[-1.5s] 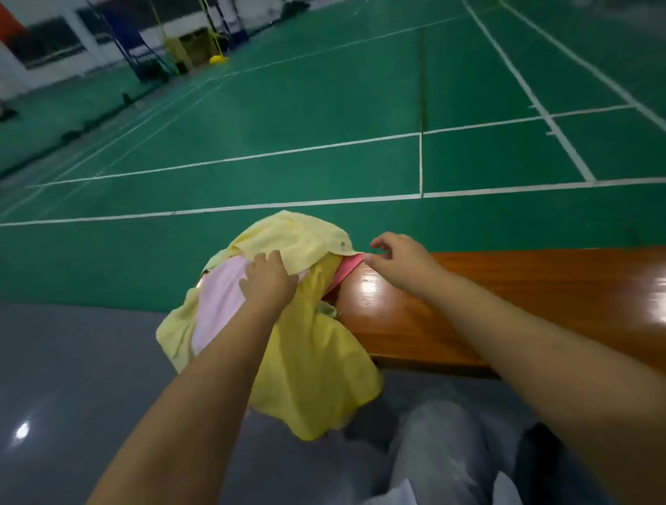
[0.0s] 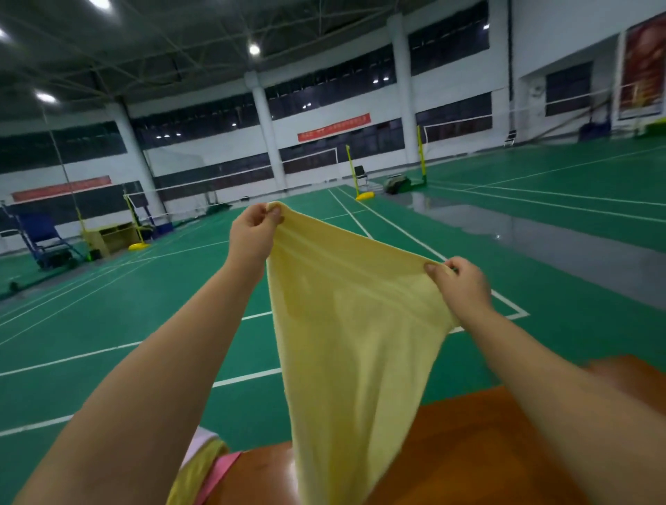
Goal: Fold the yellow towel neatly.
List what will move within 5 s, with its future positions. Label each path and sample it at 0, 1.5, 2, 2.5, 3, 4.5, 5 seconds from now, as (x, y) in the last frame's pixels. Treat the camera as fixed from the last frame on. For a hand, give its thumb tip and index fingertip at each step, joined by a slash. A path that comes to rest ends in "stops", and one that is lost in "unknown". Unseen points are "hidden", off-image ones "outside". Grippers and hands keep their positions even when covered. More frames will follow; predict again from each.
pale yellow towel: (349, 333) outside (343, 445) (351, 481) (372, 495) (352, 485) (341, 374)
left hand: (280, 210)/(285, 212) (307, 440)/(308, 442) (363, 438)/(370, 431) (363, 438)/(372, 430) (397, 440)/(392, 422) (354, 448)/(347, 438) (284, 290)/(272, 284)
right hand: (428, 263)/(438, 277) (316, 420)/(310, 414) (365, 424)/(356, 409) (408, 428)/(392, 423) (438, 489)/(424, 481) (432, 407)/(417, 400) (374, 278)/(356, 272)

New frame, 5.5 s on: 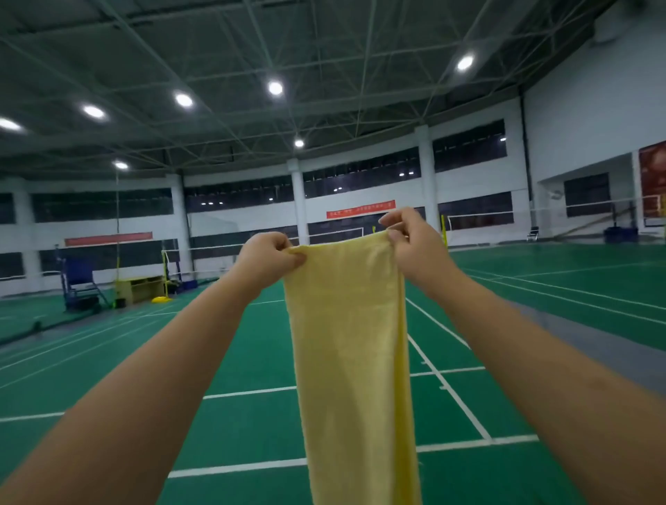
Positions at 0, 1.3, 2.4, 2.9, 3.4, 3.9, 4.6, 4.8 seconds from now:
pale yellow towel: (352, 375) (363, 483) outside outside outside outside outside outside
left hand: (301, 256)/(292, 261) (286, 319)/(286, 323) outside outside outside outside outside outside
right hand: (392, 228)/(380, 223) (420, 493)/(429, 497) outside outside outside outside outside outside

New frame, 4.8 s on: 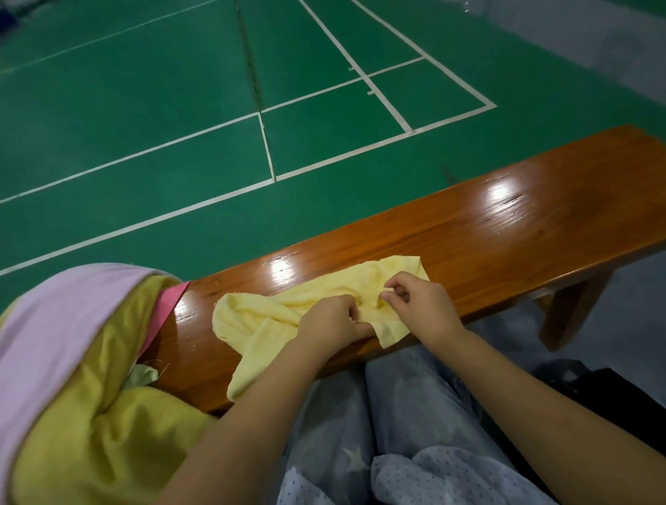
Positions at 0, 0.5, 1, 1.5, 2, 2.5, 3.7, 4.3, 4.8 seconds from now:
pale yellow towel: (312, 302) (312, 301) (310, 301) (315, 301) (311, 292) (269, 229) (324, 297) stops
left hand: (373, 321)/(356, 316) (376, 309)/(356, 321) (372, 307)/(355, 321) (346, 323)/(343, 309) (119, 204)/(126, 195) outside (318, 311)/(324, 314) (332, 312)/(333, 318) (350, 321)/(356, 314)
right hand: (383, 290)/(385, 285) (382, 302)/(378, 292) (373, 319)/(365, 296) (399, 289)/(383, 278) (422, 146)/(410, 138) (502, 58)/(501, 48) (342, 312)/(347, 307) (340, 306)/(345, 302) (344, 314)/(355, 298)

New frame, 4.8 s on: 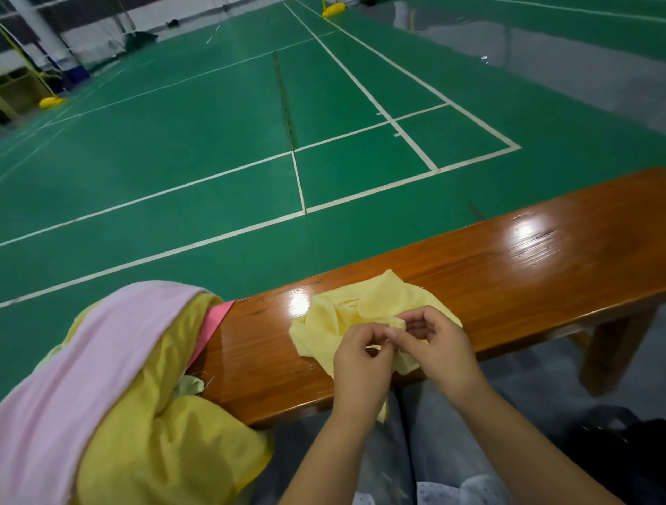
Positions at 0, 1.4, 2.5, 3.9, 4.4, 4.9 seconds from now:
pale yellow towel: (369, 310) (367, 326) (354, 258) (399, 348) (388, 315) (379, 306)
left hand: (393, 339)/(399, 332) (288, 277)/(280, 281) (203, 261)/(229, 266) (284, 310)/(284, 312) (296, 286)/(291, 291) (296, 336)/(287, 344)
right hand: (388, 331)/(398, 316) (433, 276)/(427, 259) (476, 142)/(458, 137) (477, 255)/(467, 246) (437, 240)/(433, 237) (481, 288)/(499, 278)

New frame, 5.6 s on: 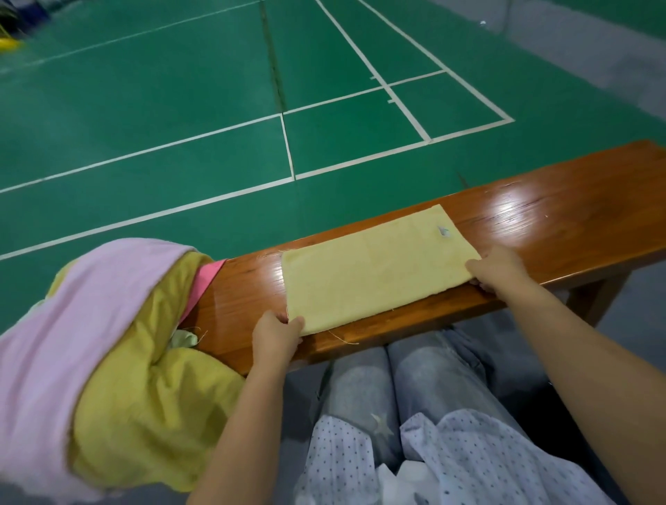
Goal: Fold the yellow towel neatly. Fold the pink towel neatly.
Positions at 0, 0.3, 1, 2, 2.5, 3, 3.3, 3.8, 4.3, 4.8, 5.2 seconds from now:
pale yellow towel: (377, 271) (360, 275) (312, 278) (320, 281) (338, 279) (542, 208) (653, 177) outside (621, 186) stops
light pink towel: (83, 333) (83, 333) (83, 333) (83, 333) (83, 333) (83, 333) (83, 333) (83, 333) (83, 333) (83, 333) (40, 349)
left hand: (298, 316)/(289, 319) (281, 300)/(283, 303) (289, 295)/(285, 298) (286, 297)/(269, 291) (300, 299)/(288, 304) (481, 237)/(461, 226) (595, 206)/(578, 181) (585, 208)/(579, 204) (309, 272)/(309, 263) (90, 358)/(74, 355) (83, 307)/(98, 299)
right hand: (472, 265)/(475, 273) (429, 251)/(438, 242) (336, 301)/(341, 268) (354, 304)/(373, 277) (366, 266)/(371, 268) (553, 205)/(556, 208) outside (643, 173)/(655, 163) (356, 273)/(356, 267) (215, 319)/(218, 317) (190, 298)/(197, 270)

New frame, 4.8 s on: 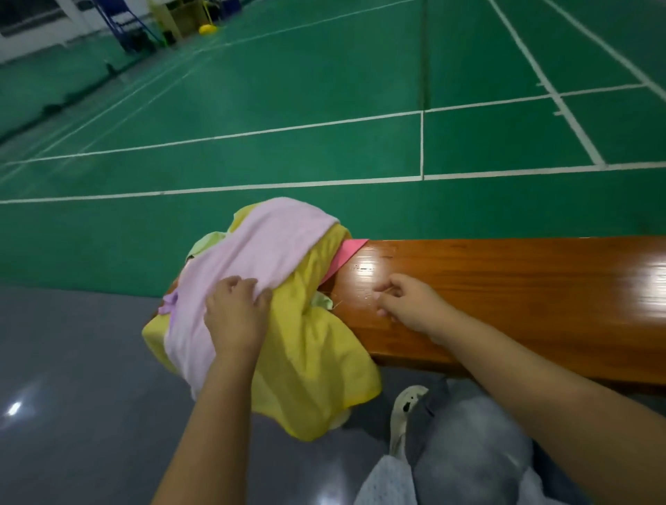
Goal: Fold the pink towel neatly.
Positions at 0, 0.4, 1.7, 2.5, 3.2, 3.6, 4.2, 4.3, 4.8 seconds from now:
light pink towel: (245, 269) (248, 271) (548, 263) (518, 287) (529, 300) (525, 305) (557, 302) (555, 306) (535, 308)
left hand: (262, 290)/(249, 284) (289, 246)/(297, 243) (533, 166)/(546, 177) (472, 305)/(464, 285) (486, 228)/(486, 236) (526, 338)/(500, 321) (539, 295)/(526, 305) (568, 289)/(552, 300) (537, 303)/(530, 314)
right hand: (371, 293)/(372, 292) (361, 266)/(367, 242) outside/(664, 223) outside/(659, 276) (604, 209)/(597, 200) (639, 303)/(646, 292) outside (653, 257)/(644, 249) (589, 302)/(590, 298)

